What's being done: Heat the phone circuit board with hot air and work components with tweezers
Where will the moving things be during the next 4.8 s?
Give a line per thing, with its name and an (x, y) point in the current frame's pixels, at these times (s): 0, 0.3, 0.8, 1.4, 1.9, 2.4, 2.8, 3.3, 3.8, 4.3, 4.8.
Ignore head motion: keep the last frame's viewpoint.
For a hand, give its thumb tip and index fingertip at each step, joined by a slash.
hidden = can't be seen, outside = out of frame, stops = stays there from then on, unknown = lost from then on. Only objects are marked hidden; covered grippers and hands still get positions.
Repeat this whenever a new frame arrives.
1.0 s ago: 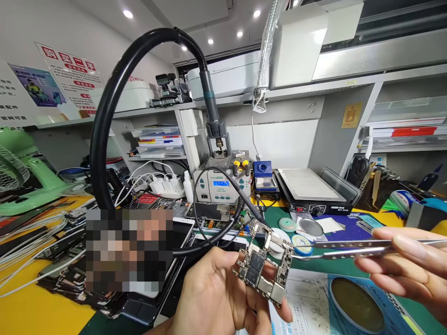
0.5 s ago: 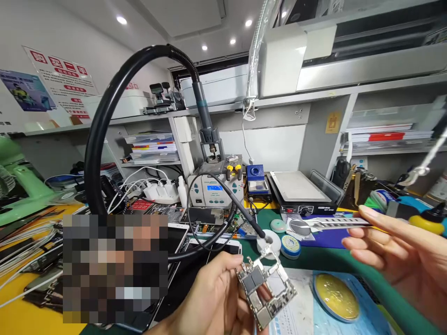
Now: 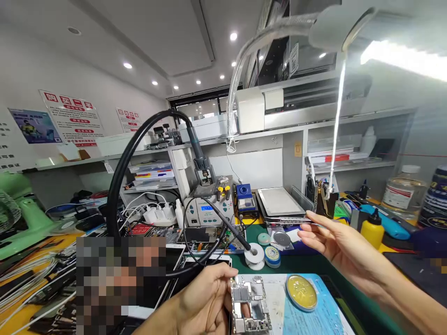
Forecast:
phone circuit board: (250, 304) (256, 303) (260, 303) stops
metal tweezers: (295, 223) (296, 219) (295, 216) (297, 218) (305, 217) (305, 217) (307, 219) (314, 216) (318, 215) (321, 214) (326, 211)
black soldering iron: (236, 233) (236, 233) (236, 233) (236, 233) (230, 220) (217, 218) (227, 201) (241, 185) (245, 180) (243, 185) (245, 192)
left hand: (234, 268)/(248, 322) (245, 262)/(242, 313) (238, 279)/(222, 296) (229, 232)/(225, 235) (231, 212)/(228, 214) (212, 210)/(216, 213) (226, 198)/(223, 199) (250, 180)/(244, 181) (253, 181)/(245, 180) (253, 183)/(246, 185) (254, 185)/(250, 188)

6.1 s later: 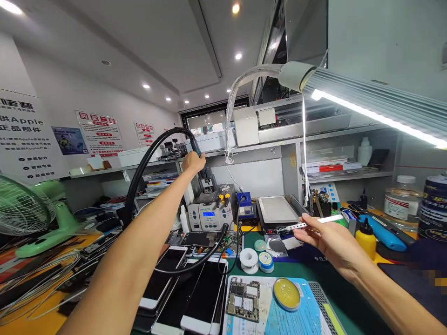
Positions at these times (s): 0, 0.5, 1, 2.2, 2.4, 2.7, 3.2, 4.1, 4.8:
metal tweezers: (306, 224) (307, 222) (306, 223) (275, 263) (277, 264) (279, 260) (281, 255) stops
hot air gun with black hose: (198, 155) (183, 151) (189, 205) (200, 220) (201, 218) (210, 215) (214, 215) (219, 217) (220, 223)
left hand: (204, 155)/(198, 155) (186, 144)/(181, 144) (190, 199)/(199, 204) (208, 228)/(217, 233) (209, 225)/(219, 230) (217, 221)/(227, 228) (221, 223)/(231, 230) (227, 226)/(233, 229) (231, 234)/(235, 234)
right hand: (301, 215)/(298, 213) (303, 212)/(300, 210) (298, 215)/(295, 214) (261, 275)/(273, 288) (264, 276)/(271, 285) (266, 269)/(271, 279) (268, 262)/(275, 276) (266, 263)/(273, 279) (268, 267)/(275, 278)

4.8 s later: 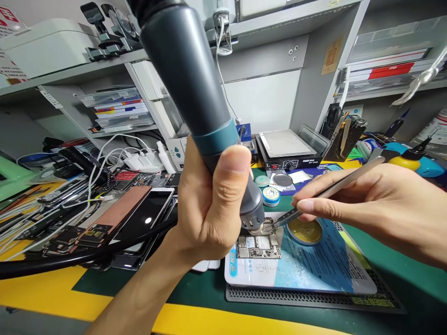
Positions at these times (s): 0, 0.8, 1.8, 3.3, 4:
metal tweezers: (327, 193) (332, 190) (328, 192) (343, 189) (344, 198)
hot air gun with black hose: (214, 137) (224, 141) (224, 112) (249, 119) (248, 117)
left hand: (253, 150)/(252, 160) (265, 156)/(256, 163) (261, 110)/(254, 136) unknown
right hand: (301, 209)/(309, 223) (307, 202)/(312, 219) (305, 205)/(313, 225) (320, 204)/(319, 207) (327, 212)/(322, 206)

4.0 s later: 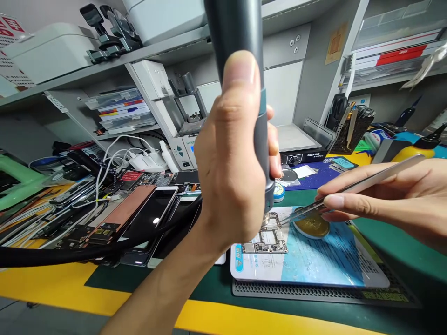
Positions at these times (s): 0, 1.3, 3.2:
metal tweezers: (351, 190) (345, 192) (329, 107)
hot air gun with black hose: (248, 104) (256, 92) outside
right hand: (334, 204)/(329, 199) (330, 200)/(323, 204) (289, 129)/(303, 147)

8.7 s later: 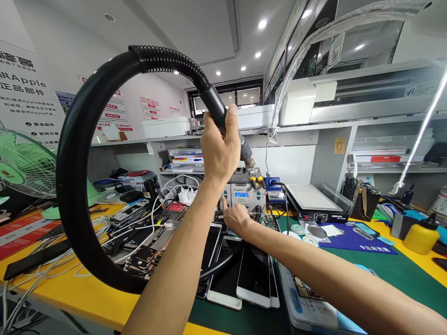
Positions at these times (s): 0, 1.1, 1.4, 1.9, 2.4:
metal tweezers: hidden (405, 226) (385, 231) (385, 258) (380, 254)
hot air gun with black hose: (228, 128) (281, 187) (280, 191) (279, 196) (298, 200)
left hand: (234, 107)/(231, 117) (285, 172)/(284, 179) (281, 176)/(288, 187) (282, 181)/(293, 197) (318, 194)/(313, 200)
right hand: (225, 224)/(224, 216) (388, 203)/(370, 229) (361, 229)/(359, 236) (370, 268)/(357, 255) (372, 260)/(362, 257)

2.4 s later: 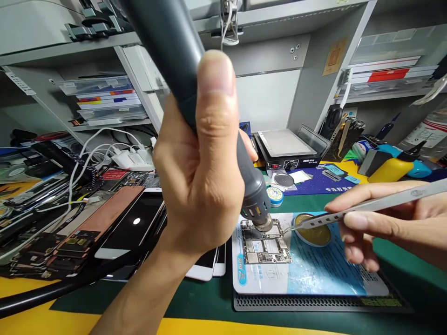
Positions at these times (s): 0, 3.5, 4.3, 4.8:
metal tweezers: (363, 207) (347, 212) (350, 212) (352, 212)
hot air gun with black hose: hidden (240, 130) hidden (261, 125)
right hand: (349, 216)/(335, 212) (308, 228)/(312, 232) (306, 227)/(311, 234) (306, 225)/(313, 235)

